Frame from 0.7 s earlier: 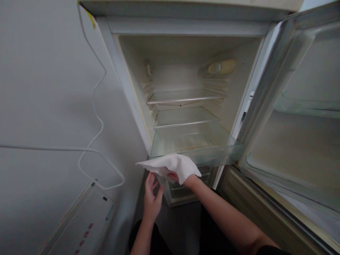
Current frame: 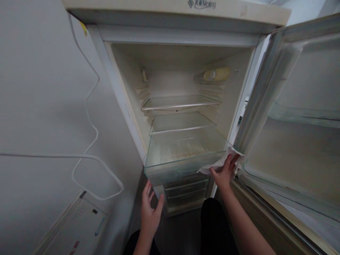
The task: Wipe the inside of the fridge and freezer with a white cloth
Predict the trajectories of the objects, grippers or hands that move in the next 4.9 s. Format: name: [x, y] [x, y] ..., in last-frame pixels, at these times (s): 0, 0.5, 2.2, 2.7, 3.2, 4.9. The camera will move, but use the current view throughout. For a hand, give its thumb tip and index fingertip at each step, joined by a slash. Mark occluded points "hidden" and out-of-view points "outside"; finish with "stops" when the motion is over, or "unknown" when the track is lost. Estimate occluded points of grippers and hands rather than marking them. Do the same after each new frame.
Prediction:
white cloth: [222, 163] [181, 176] hidden [205, 208] [221, 208] [310, 105]
clear greenish crisper drawer: [187, 154] [188, 152] [187, 151] [184, 139] [181, 130] [181, 128]
fridge door with clear shelves: [295, 131] [295, 131] [295, 131] [295, 131] [295, 131] outside
left hand: [161, 194]/[149, 182] [167, 204]/[161, 193] [191, 182]/[192, 166] [194, 164]/[187, 149] [195, 148]/[186, 142] [286, 200]/[273, 188]
right hand: [209, 166]/[230, 155] [161, 183]/[172, 174] unknown

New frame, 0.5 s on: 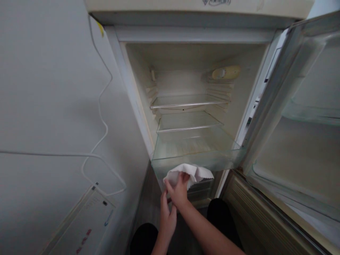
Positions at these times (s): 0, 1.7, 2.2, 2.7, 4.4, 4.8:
white cloth: [187, 174] hidden [210, 207] [226, 208] [332, 103] [300, 128]
clear greenish crisper drawer: [194, 150] [195, 149] [191, 137] [189, 128] [190, 126] [190, 126]
fridge door with clear shelves: [300, 131] [300, 131] [300, 131] [300, 131] outside outside
left hand: [173, 200]/[167, 189] [196, 180]/[198, 164] [200, 162]/[193, 147] [201, 147]/[192, 141] [298, 204]/[283, 191] [297, 201]/[285, 190]

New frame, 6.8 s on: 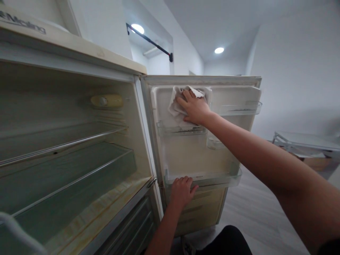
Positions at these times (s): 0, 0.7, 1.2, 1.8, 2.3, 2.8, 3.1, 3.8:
white cloth: [184, 105] [183, 113] [174, 107] [178, 112] [185, 100] [162, 133] [171, 134] [172, 131]
right hand: [182, 118]/[177, 101] [183, 119]/[181, 111] [170, 116]/[164, 107] [173, 120]/[168, 113] [176, 96]/[173, 98] [164, 129]/[159, 124] [177, 129]/[173, 127] [171, 129]/[169, 128]

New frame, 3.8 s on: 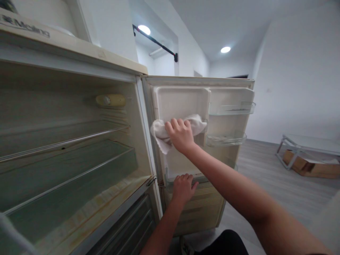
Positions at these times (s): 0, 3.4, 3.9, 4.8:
white cloth: [171, 130] [234, 106] [220, 113] [250, 111]
fridge door with clear shelves: [200, 133] [196, 137] [198, 138] [193, 137]
left hand: [196, 183]/[192, 181] [191, 192]/[186, 189] [189, 194]/[185, 191] [192, 190]/[187, 188]
right hand: [170, 128]/[169, 128] [225, 112]/[219, 100] [220, 118]/[220, 107] [250, 114]/[249, 114]

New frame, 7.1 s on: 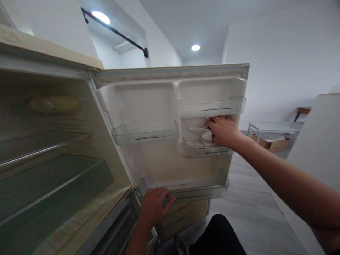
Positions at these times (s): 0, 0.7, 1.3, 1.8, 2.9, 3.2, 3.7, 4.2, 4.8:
white cloth: [206, 135] [205, 134] [205, 134] [205, 134] [203, 133] [186, 131] [208, 129] [199, 130] [198, 137]
right hand: [214, 134]/[209, 126] [212, 134]/[209, 128] [212, 134]/[209, 128] [211, 134]/[209, 129] [210, 135]/[207, 128] [186, 135]/[182, 129] [213, 129]/[208, 124] [204, 131]/[199, 122] [202, 145]/[197, 150]

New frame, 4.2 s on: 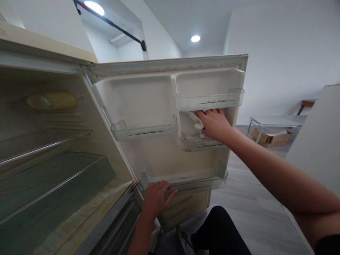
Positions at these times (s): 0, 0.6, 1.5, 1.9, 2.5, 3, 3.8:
white cloth: [198, 125] [197, 132] [221, 133] [231, 146] [190, 148] [218, 155] [174, 227]
fridge door with clear shelves: [171, 132] [172, 131] [168, 131] [168, 129] [170, 129] [172, 129] [179, 129]
left hand: [175, 190]/[169, 189] [175, 191]/[169, 189] [176, 188]/[170, 188] [177, 186]/[171, 186] [177, 186]/[171, 186] [176, 187]/[172, 183] [167, 221]/[167, 211]
right hand: [203, 126]/[198, 117] [201, 141]/[196, 145] [201, 151]/[193, 141] [237, 145]/[233, 138] [193, 145]/[191, 141] [220, 153]/[218, 148] [180, 215]/[185, 216]

